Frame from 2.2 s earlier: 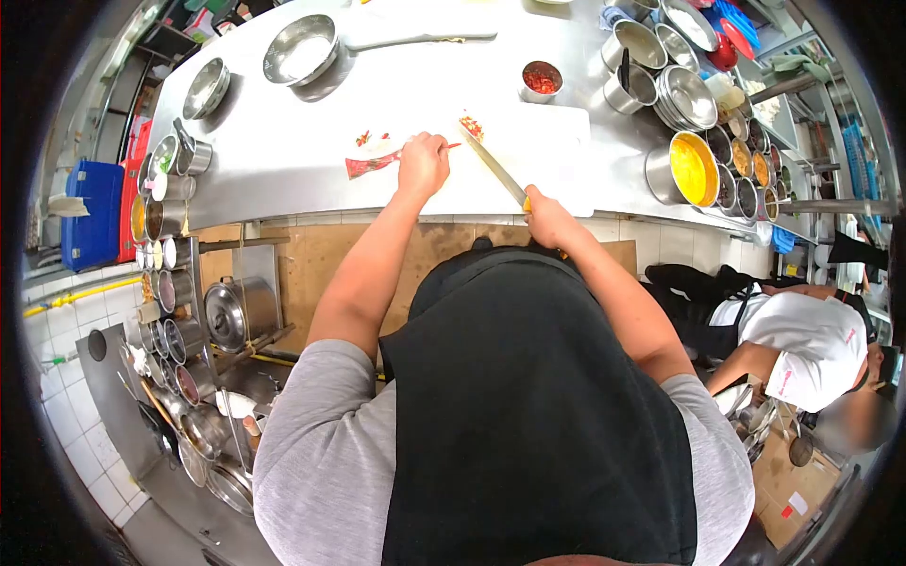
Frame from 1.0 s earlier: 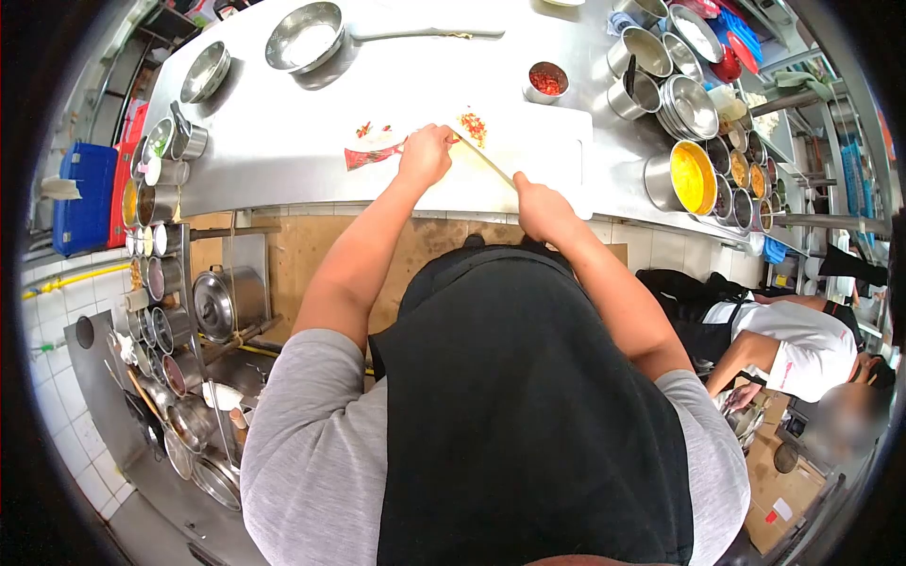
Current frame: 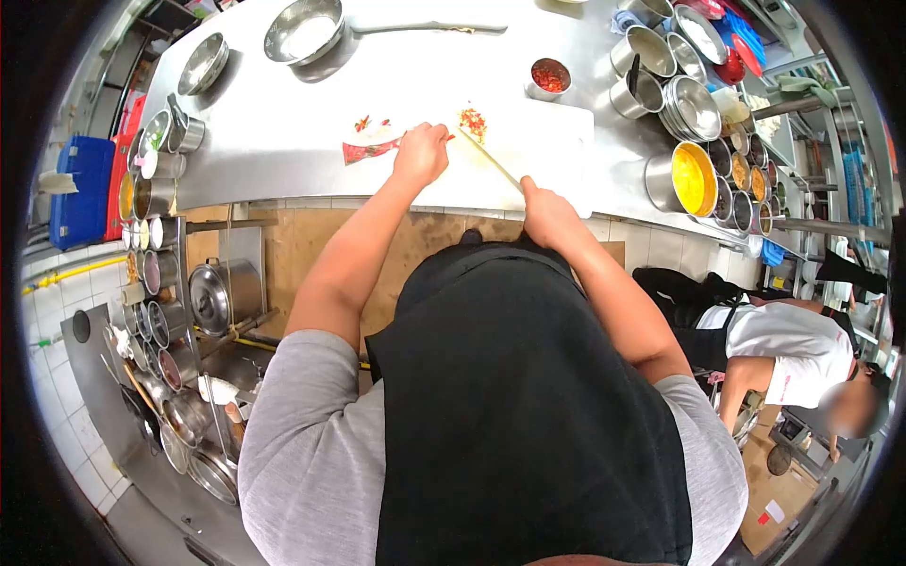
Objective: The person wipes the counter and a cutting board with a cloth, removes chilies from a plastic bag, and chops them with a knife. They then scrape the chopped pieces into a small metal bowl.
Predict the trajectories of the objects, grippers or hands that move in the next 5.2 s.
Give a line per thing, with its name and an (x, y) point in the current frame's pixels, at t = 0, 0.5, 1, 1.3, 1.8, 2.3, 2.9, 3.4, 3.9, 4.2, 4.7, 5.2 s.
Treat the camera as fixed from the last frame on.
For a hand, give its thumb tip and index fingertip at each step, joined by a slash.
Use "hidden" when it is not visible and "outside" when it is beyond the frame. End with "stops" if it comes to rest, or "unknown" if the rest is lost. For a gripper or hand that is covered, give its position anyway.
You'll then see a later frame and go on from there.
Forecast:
left hand: (439, 140)/(442, 141) (440, 140)/(443, 141) (436, 144)/(442, 141) (437, 144)/(442, 141) (436, 145)/(441, 140) (436, 145)/(439, 142) (435, 147)/(438, 144) (429, 146)/(432, 146) (380, 123)/(373, 122) (386, 122)/(376, 119) (386, 121)/(381, 120) (412, 110)/(409, 109)
right hand: (537, 212)/(531, 195) (529, 204)/(522, 189) (526, 209)/(521, 195) (536, 216)/(530, 200) (527, 208)/(521, 192) (525, 207)/(518, 189) (529, 213)/(523, 195) (525, 202)/(523, 187) (526, 195)/(531, 180) (529, 196)/(529, 183) (525, 208)/(520, 195) (515, 203)/(519, 189)

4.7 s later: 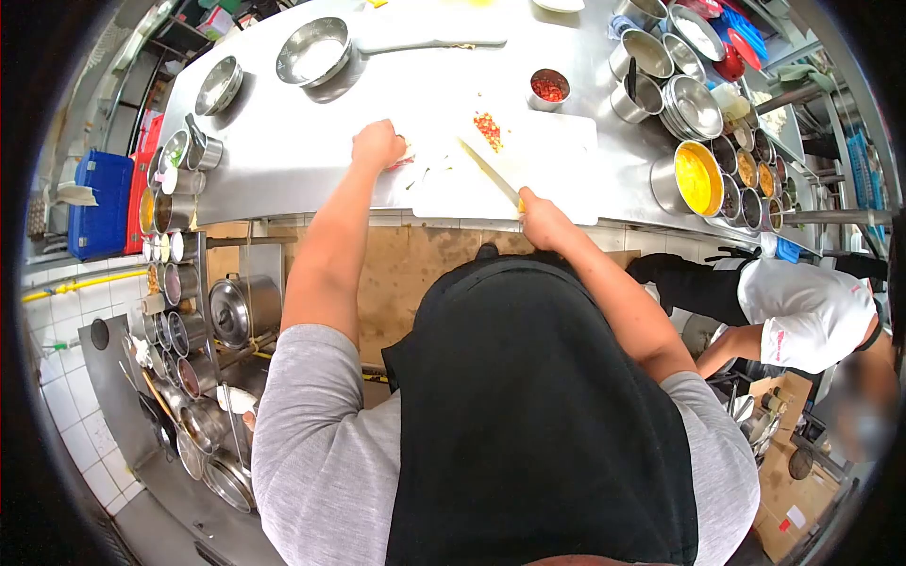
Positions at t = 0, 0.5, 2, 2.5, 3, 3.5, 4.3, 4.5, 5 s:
red chili pepper: hidden (432, 123) (461, 149) (460, 149) stops
left hand: (395, 138)/(390, 137) (418, 126)/(415, 125) (449, 151)/(456, 150) (450, 151)/(455, 150) stops

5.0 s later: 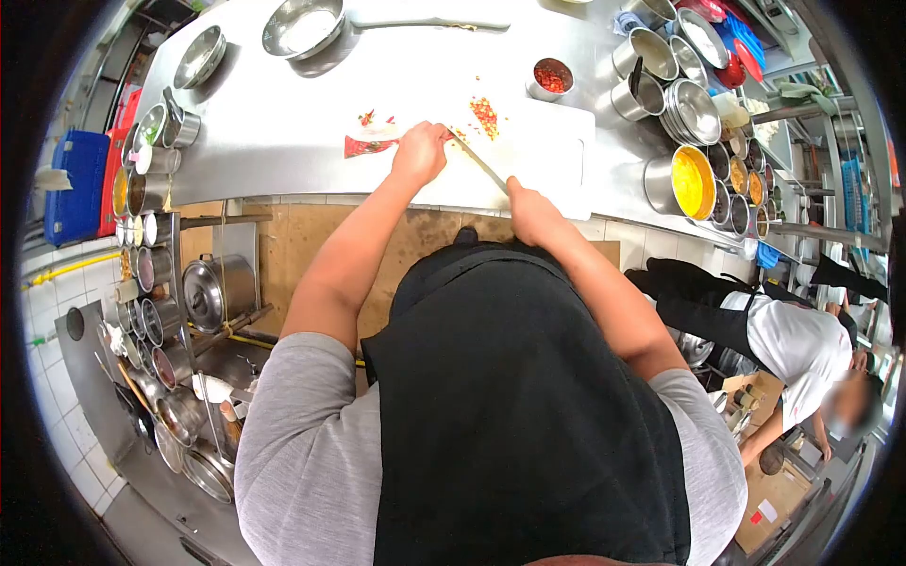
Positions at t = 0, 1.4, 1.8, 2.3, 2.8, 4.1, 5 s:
yellow-handled chef's knife: (491, 173) (490, 176) (492, 175) (488, 171) (484, 171) (529, 174) (538, 176)
left hand: (439, 140)/(443, 138) (435, 144)/(441, 141) (435, 145)/(440, 141) (436, 143)/(440, 140) (433, 145)/(438, 143) (525, 201)/(533, 167) (534, 220)/(543, 165)
right hand: (523, 211)/(517, 196) (526, 219)/(520, 205) (526, 211)/(521, 197) (520, 208)/(514, 192) (519, 209)/(513, 194) (551, 199)/(560, 170) (554, 199)/(547, 195)

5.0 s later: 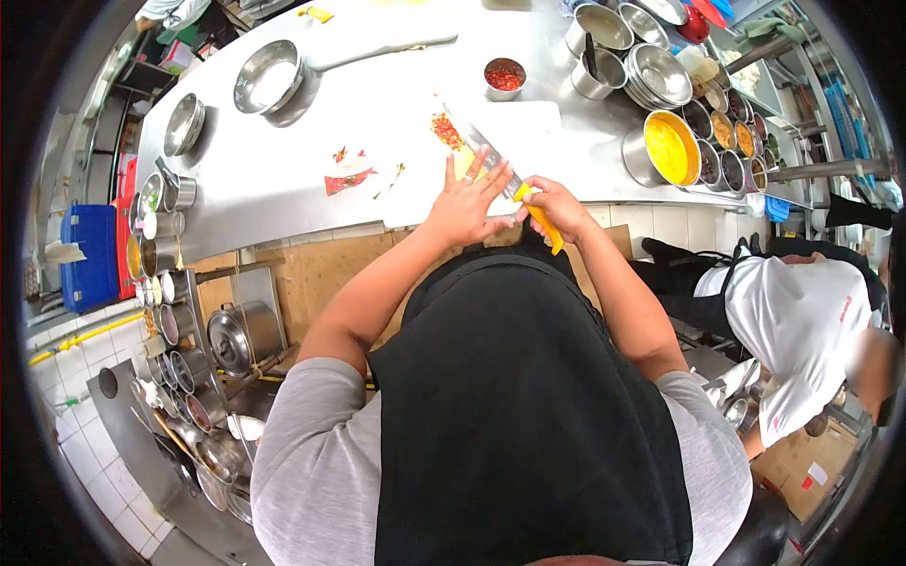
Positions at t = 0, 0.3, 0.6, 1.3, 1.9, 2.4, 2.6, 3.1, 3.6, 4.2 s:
yellow-handled chef's knife: (505, 177) (520, 185) (532, 187) (528, 176) (529, 180) (500, 202) (499, 203) (518, 185) (562, 116) (544, 176)
pile of chopped red chili: (446, 132) (446, 132) (446, 132) (448, 131) (447, 138) (450, 136) (448, 135) (469, 118) (508, 72) hidden
left hand: (509, 220)/(507, 165) (458, 166)/(440, 127) (427, 95)/(425, 93) (430, 125)/(434, 118) (449, 162)/(434, 123) (460, 158)/(444, 135) (458, 152)/(441, 132) (474, 126)/(460, 109) (492, 68)/(492, 60) (421, 135)/(427, 115)
right hand: (526, 196)/(519, 193) (543, 209)/(537, 207) (552, 216)/(546, 212) (543, 202)/(544, 189) (549, 208)/(544, 199) (521, 227)/(510, 219) (517, 225)/(507, 218) (539, 210)/(529, 204) (579, 154)/(577, 136) (567, 202)/(561, 184)

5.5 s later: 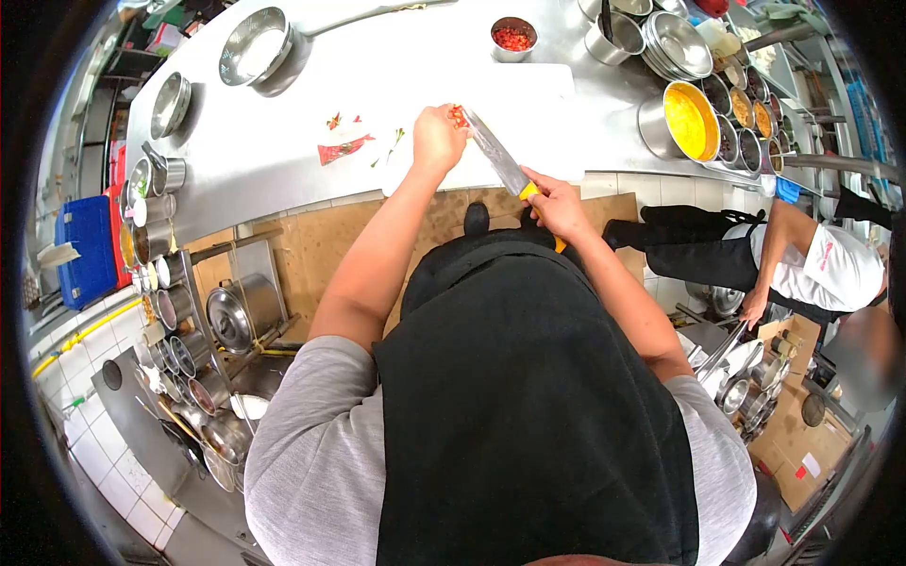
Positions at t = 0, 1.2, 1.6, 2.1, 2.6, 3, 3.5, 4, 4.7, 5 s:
yellow-handled chef's knife: (510, 171) (566, 72) (564, 84) (524, 173) (532, 153) (586, 72) (565, 95) (526, 148) (524, 156) (525, 158)
left hand: (466, 132)/(452, 109) (487, 37)/(486, 28) (440, 112)/(430, 91) (456, 139)/(449, 124) (471, 91)/(468, 90) (500, 46)/(498, 42) (449, 103)/(454, 83) (332, 116)/(333, 110) (367, 128)/(352, 128) (330, 112)/(327, 112)
right hand: (531, 197)/(521, 166) (596, 121)/(582, 92) (589, 129)/(578, 101) (548, 202)/(539, 175) (558, 188)/(546, 158) (611, 128)/(598, 96) (590, 154)/(584, 124) (559, 185)/(548, 158) (551, 192)/(543, 164) (548, 193)/(542, 163)

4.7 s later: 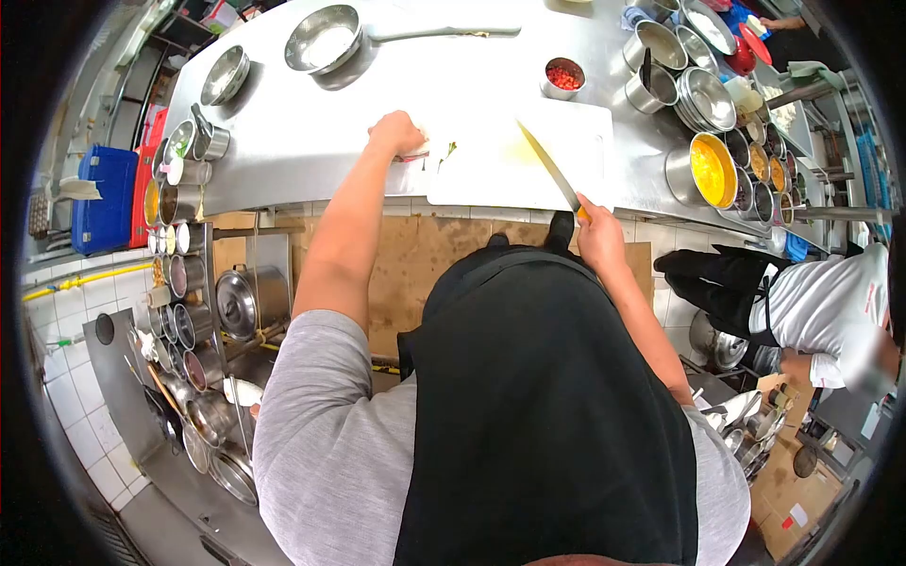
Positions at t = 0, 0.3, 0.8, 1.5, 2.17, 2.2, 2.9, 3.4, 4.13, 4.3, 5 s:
yellow-handled chef's knife: (563, 185) (564, 187) (550, 182) (543, 164) (537, 163) (538, 163) (531, 154) (526, 161) (524, 159) (525, 156) (525, 164)
red chili pepper: hidden (399, 110) (494, 136) (486, 122) (487, 123) (487, 123) (484, 125) stops
left hand: (421, 137)/(406, 135) (391, 115)/(386, 114) (486, 141)/(482, 142) (476, 126)/(483, 125) (479, 127)/(482, 124) (479, 127)/(482, 124) (477, 128)/(480, 126) (479, 127)/(479, 127) (477, 130)/(477, 130) stops
right hand: (583, 221)/(580, 195) (581, 222)/(578, 194) (564, 215)/(563, 179) (572, 209)/(554, 177) (573, 209)/(549, 175) (575, 210)/(550, 178) (566, 199)/(545, 168) (557, 201)/(540, 171) (561, 202)/(538, 171) (558, 195)/(536, 164) (560, 210)/(542, 179)

